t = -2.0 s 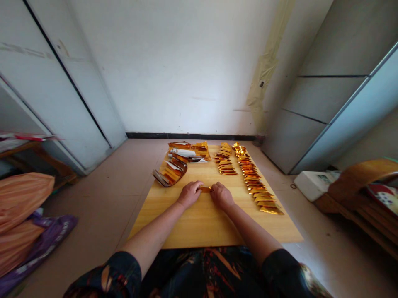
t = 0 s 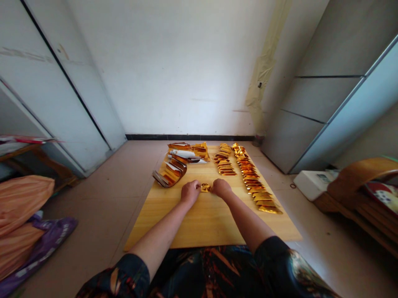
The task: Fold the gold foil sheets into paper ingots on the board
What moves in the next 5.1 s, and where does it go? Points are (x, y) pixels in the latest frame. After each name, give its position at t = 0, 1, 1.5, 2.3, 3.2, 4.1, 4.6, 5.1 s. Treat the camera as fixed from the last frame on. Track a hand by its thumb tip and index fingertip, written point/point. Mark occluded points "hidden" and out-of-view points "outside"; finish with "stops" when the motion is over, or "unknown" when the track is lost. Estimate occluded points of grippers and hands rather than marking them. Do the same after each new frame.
left hand: (199, 188)/(201, 187) (198, 189)/(200, 185) (197, 189)/(201, 185) (202, 191)/(207, 192) (199, 195)/(204, 193) (188, 195)/(196, 195) stops
right hand: (210, 189)/(214, 187) (211, 191)/(213, 189) (212, 190)/(213, 189) (209, 189)/(207, 189) (206, 188)/(204, 189) (199, 193)/(203, 190) (197, 195)/(203, 187) (202, 195)/(204, 190)

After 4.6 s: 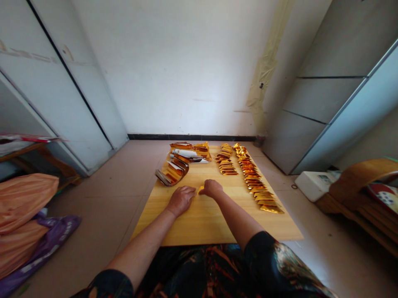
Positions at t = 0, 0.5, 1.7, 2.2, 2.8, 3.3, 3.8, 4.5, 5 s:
folded gold foil ingot: (200, 190) (201, 190) (206, 189) (208, 189) (206, 190) (204, 189) stops
left hand: (192, 195)/(198, 194) (192, 194)/(198, 194) (200, 191)/(200, 191) (204, 190)/(205, 193) (203, 189)/(203, 193) (198, 188)/(202, 188) stops
right hand: (198, 195)/(204, 187) (204, 194)/(206, 190) (215, 191)/(212, 189) (216, 190)/(212, 189) (208, 190)/(209, 189) stops

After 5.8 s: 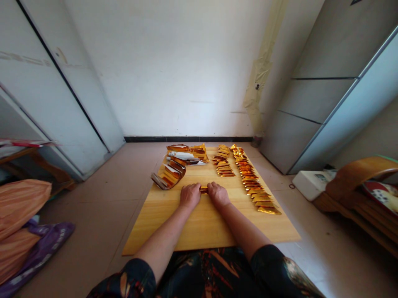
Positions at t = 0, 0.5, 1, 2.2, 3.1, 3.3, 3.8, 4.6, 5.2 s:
folded gold foil ingot: (204, 190) (205, 190) (206, 193) (228, 177) stops
left hand: (198, 189)/(200, 189) (200, 193)/(201, 191) (198, 198)/(202, 192) (203, 198)/(207, 192) (203, 198)/(206, 195) (203, 198)/(206, 196) (203, 198)/(206, 197) (203, 198)/(206, 198) (198, 195)/(201, 197)
right hand: (209, 189)/(209, 189) (210, 191)/(211, 190) (210, 195)/(210, 192) (232, 178)/(231, 181) (232, 177)/(231, 177) (230, 182)/(229, 183) (222, 183)/(224, 179) (221, 184)/(223, 180) (218, 193)/(221, 195)

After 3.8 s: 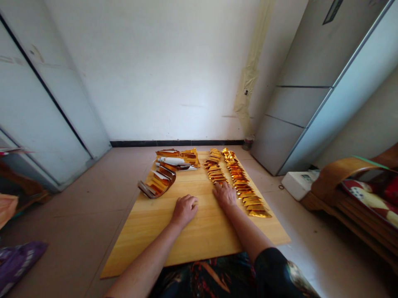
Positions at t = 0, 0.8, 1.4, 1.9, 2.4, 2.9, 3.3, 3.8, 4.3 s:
gold foil sheet with white back: hidden hidden hidden hidden hidden (142, 188) (159, 176) (193, 198) (201, 213)
right hand: (214, 188)/(216, 184) (213, 189)/(215, 185) (210, 198)/(213, 200) (199, 202)/(200, 204) (199, 202)/(200, 204) (199, 203)/(200, 205) (199, 203)/(200, 204) (207, 190)/(198, 191) (205, 199)/(201, 188)

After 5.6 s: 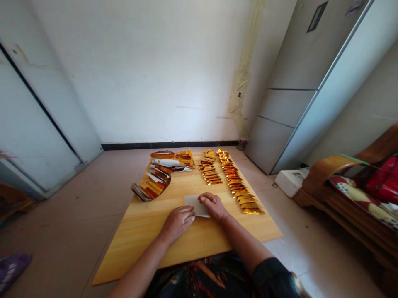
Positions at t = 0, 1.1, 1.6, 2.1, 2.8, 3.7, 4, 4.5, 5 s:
left hand: (193, 217)/(196, 215) (188, 206)/(191, 197) (188, 208)/(190, 205) (188, 208)/(188, 205) (187, 211)/(185, 203) (184, 216)/(190, 215) (184, 203)/(187, 194) (185, 201)/(184, 191) (185, 203)/(187, 194)
right hand: (202, 198)/(198, 201) (200, 197)/(202, 201) (200, 198)/(201, 200) (201, 199)/(201, 196) (201, 199)/(199, 195) (204, 213)/(200, 210) (200, 195)/(200, 199) (202, 194)/(202, 195) (200, 194)/(202, 193)

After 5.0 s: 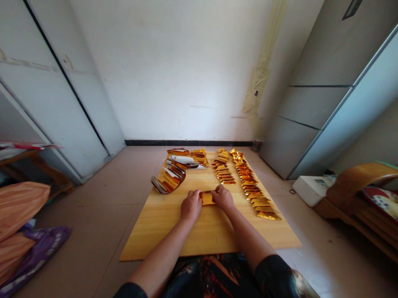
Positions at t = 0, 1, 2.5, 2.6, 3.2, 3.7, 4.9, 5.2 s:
left hand: (199, 199)/(200, 192) (199, 200)/(201, 199) (198, 198)/(201, 197) (198, 198)/(201, 197) (198, 199)/(200, 199) (200, 200)/(202, 200) (198, 202)/(200, 198) (198, 202)/(200, 197)
right hand: (213, 192)/(215, 192) (218, 194)/(217, 190) (218, 195)/(216, 194) (218, 194)/(215, 194) (217, 195)/(215, 194) (219, 196)/(217, 196) (207, 201)/(208, 200) (202, 202)/(207, 197)

